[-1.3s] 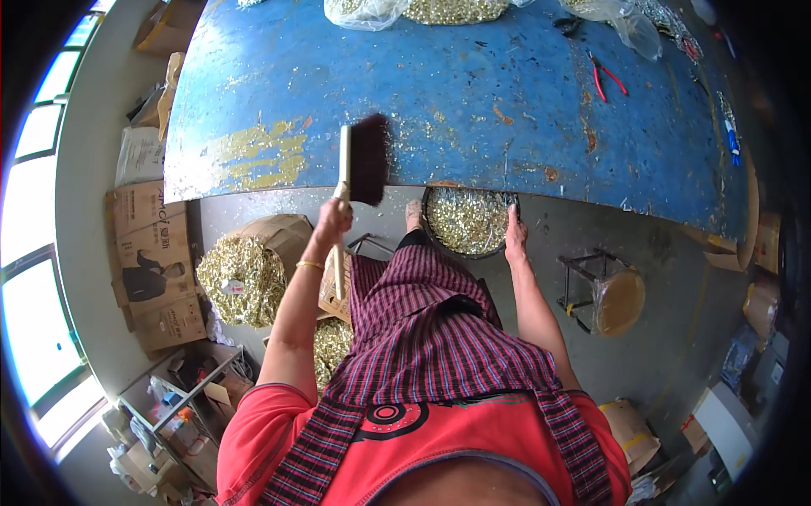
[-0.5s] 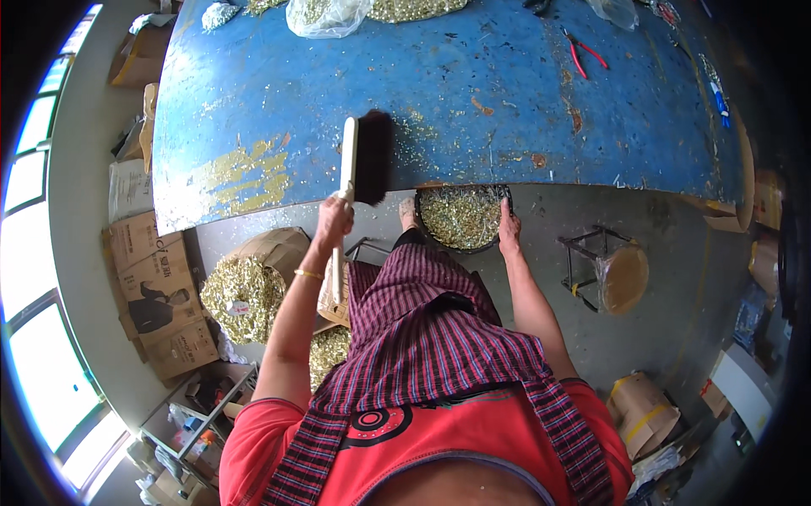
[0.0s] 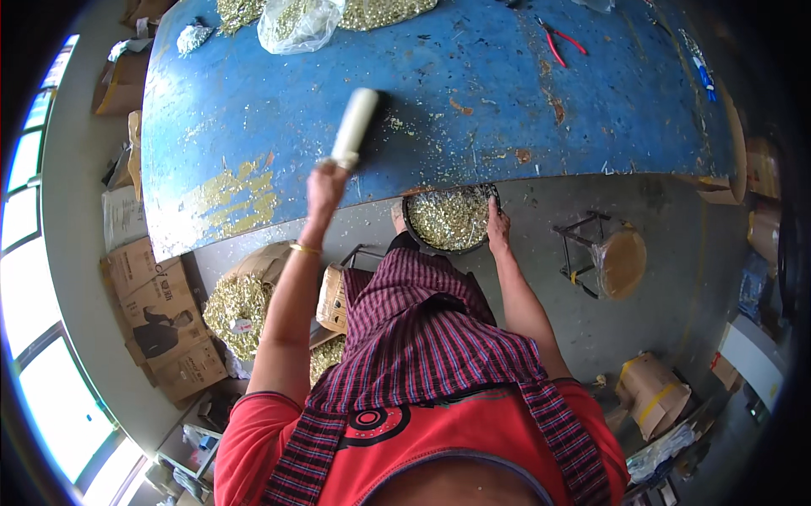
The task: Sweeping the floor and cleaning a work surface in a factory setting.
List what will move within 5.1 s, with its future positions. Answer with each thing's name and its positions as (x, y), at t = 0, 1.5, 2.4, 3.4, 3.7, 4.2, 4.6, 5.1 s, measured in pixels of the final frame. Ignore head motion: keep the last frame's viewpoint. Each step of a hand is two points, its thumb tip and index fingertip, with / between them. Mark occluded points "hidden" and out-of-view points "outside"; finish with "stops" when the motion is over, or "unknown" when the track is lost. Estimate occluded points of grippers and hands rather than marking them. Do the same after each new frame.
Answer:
wooden hand brush: (348, 145) (579, 232) (653, 202) (680, 143) (720, 192) (736, 194) (730, 150) (668, 50)
round black tray: (451, 216) (552, 249) (610, 344) (680, 329) (703, 322) (730, 282) (738, 249) (747, 227)
left hand: (354, 156)/(344, 173) (546, 238)/(552, 231) (636, 205)/(638, 204) (687, 149)/(678, 142) (716, 195)/(712, 192) (734, 201)/(732, 193) (733, 161)/(730, 150) (677, 62)/(673, 51)
right hand: (492, 198)/(487, 210) (578, 265)/(564, 265) (611, 367)/(604, 361) (686, 353)/(676, 346) (707, 344)/(700, 336) (735, 301)/(729, 294) (746, 269)/(738, 263) (755, 242)/(748, 238)

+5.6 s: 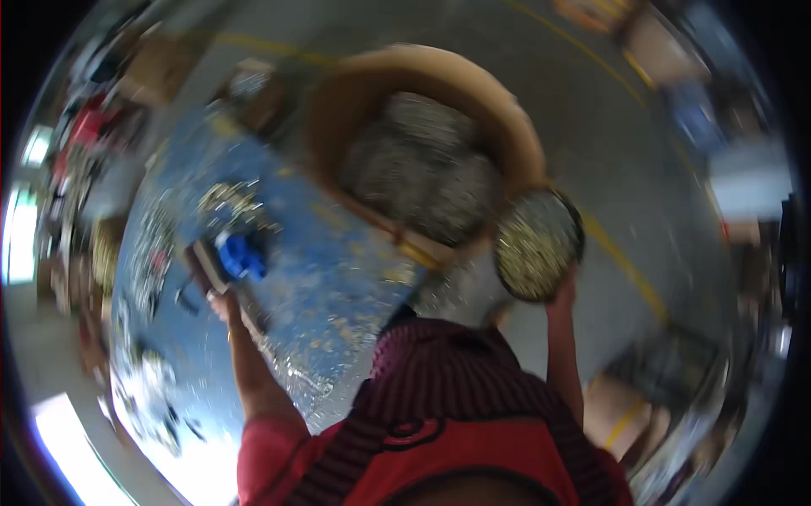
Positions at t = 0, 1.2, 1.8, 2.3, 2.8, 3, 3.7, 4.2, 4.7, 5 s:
wooden hand brush: (221, 288) (204, 282) (204, 282) hidden hidden hidden hidden hidden hidden hidden
round black tray: (539, 244) (587, 42) outside outside outside outside outside outside outside outside
left hand: (220, 287)/(213, 292) (571, 38)/(574, 46) outside outside outside outside outside outside outside outside
right hand: (568, 259)/(554, 252) (632, 198)/(623, 204) (581, 12)/(580, 16) (557, 26)/(558, 28) outside outside outside outside outside outside

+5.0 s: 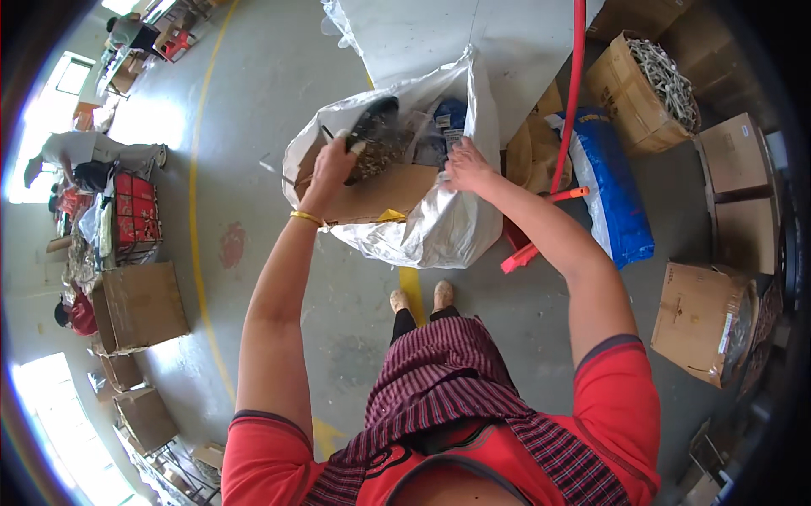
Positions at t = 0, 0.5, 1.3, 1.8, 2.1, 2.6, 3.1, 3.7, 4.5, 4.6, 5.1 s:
round black tray: (371, 133) (374, 122) (355, 142) (368, 195) (295, 160) (310, 426) (407, 466) outside outside outside outside
red long-handled broom: (566, 133) (566, 133) (566, 133) (566, 133) (566, 133) (566, 133) (570, 214) (292, 249) outside outside outside
red dustpan with orange handle: (520, 230) (520, 230) (520, 230) (520, 230) (520, 230) (520, 230) (526, 237) (416, 354) outside outside outside
left hand: (360, 146)/(349, 138) (350, 148)/(356, 133) (313, 146)/(313, 141) (335, 197)/(341, 177) (274, 197)/(271, 193) (308, 442)/(303, 439) (406, 478)/(406, 477) (449, 502)/(453, 503) outside outside outside
right hand: (448, 183)/(455, 170) (456, 186)/(464, 176) (447, 185)/(450, 179) (439, 176)/(439, 169) (471, 251)/(479, 237) (546, 185)/(552, 185) (547, 206)/(551, 207) (354, 369)/(352, 362) outside outside outside

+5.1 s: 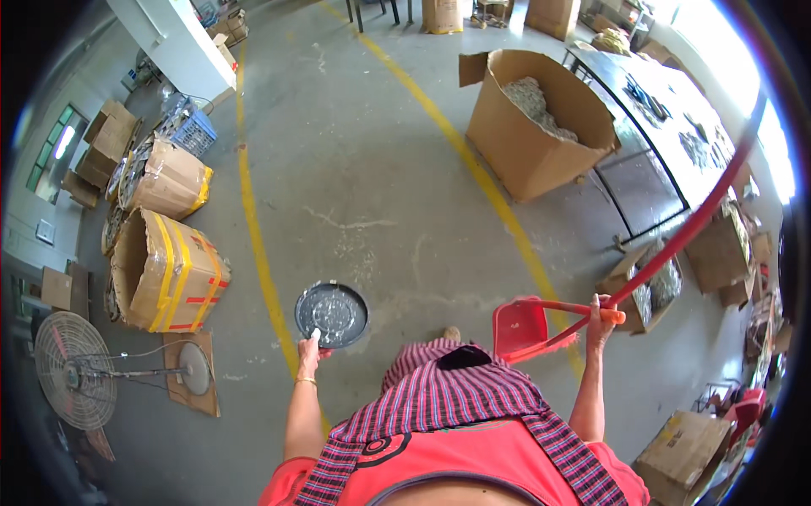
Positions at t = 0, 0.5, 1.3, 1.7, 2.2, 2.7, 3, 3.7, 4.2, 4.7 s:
round black tray: (332, 315) (312, 193) (338, 68) (396, 15) (455, 6) (534, 15) (584, 25) (647, 62) (647, 62) hidden
red long-handled broom: (634, 285) (556, 95) outside outside outside outside outside outside (575, 16) (555, 22)
red dustpan with orange handle: (521, 326) (479, 173) (447, 69) (443, 62) hidden hidden hidden (520, 52) (521, 63) (470, 59)
left hand: (316, 330)/(325, 341) (302, 200)/(306, 210) (328, 72)/(326, 79) (389, 19)/(387, 25) (449, 7)/(446, 12) (531, 15)/(527, 18) (580, 22)/(578, 27) (627, 46)/(626, 51) (600, 15)/(592, 10) (585, 26)/(576, 25)
right hand: (597, 299)/(600, 300) (528, 119)/(531, 120) (460, 30)/(464, 30) (460, 24)/(464, 26) (486, 20)/(491, 23) (515, 27)/(518, 30) (530, 36)/(531, 39) (567, 23)/(567, 27) (546, 18)/(546, 21) (495, 15)/(492, 15)

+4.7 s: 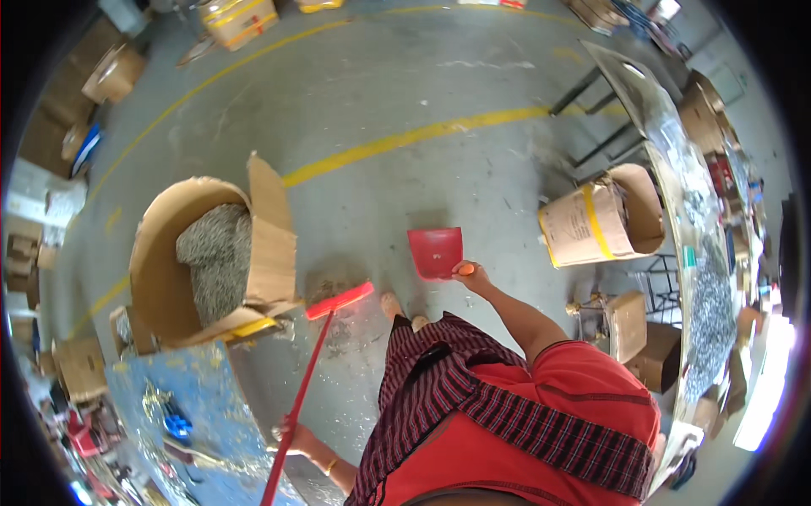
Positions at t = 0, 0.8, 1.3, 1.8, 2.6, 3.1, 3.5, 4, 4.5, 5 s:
red long-handled broom: (304, 386) (338, 161) (426, 42) (514, 37) outside outside outside outside outside outside
red dustpan with orange handle: (436, 252) (478, 240) stops
left hand: (268, 447)/(284, 432) (279, 147)/(313, 153) outside (497, 9)/(499, 9) outside outside outside outside outside outside
right hand: (452, 281)/(456, 276) (437, 231)/(446, 211) (421, 90)/(424, 90) (515, 60)/(516, 56) (478, 0)/outside outside outside outside outside outside

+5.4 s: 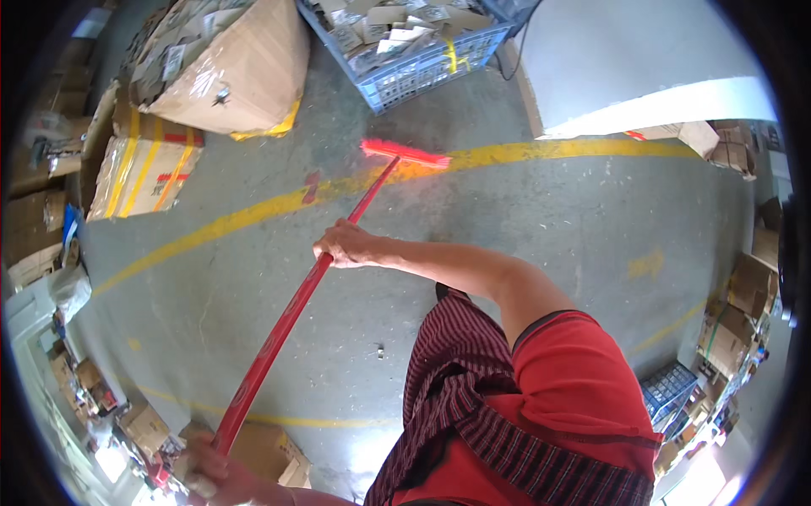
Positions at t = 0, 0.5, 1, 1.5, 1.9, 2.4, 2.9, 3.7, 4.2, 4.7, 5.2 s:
red long-handled broom: (310, 285) (258, 322) (286, 347) (343, 399) (307, 478) (180, 342) (147, 285) (154, 237) (106, 193) (98, 243) (99, 253)
left hand: (196, 461)/(213, 468) (214, 493)/(222, 487) (264, 486)/(265, 482) outside/(320, 495) outside (184, 426)/(192, 422) (135, 369)/(136, 351) (131, 311)/(136, 301) (81, 243)/(84, 239) (75, 329)/(76, 329) (66, 345)/(70, 342)
right hand: (326, 259)/(329, 255) (281, 276)/(280, 275) (307, 305)/(308, 300) (352, 345)/(357, 339) (314, 440)/(315, 431) (194, 298)/(191, 295) (168, 242)/(167, 242) (178, 217)/(176, 215) (128, 169)/(129, 164) (121, 231)/(123, 220) (125, 249)/(126, 239)

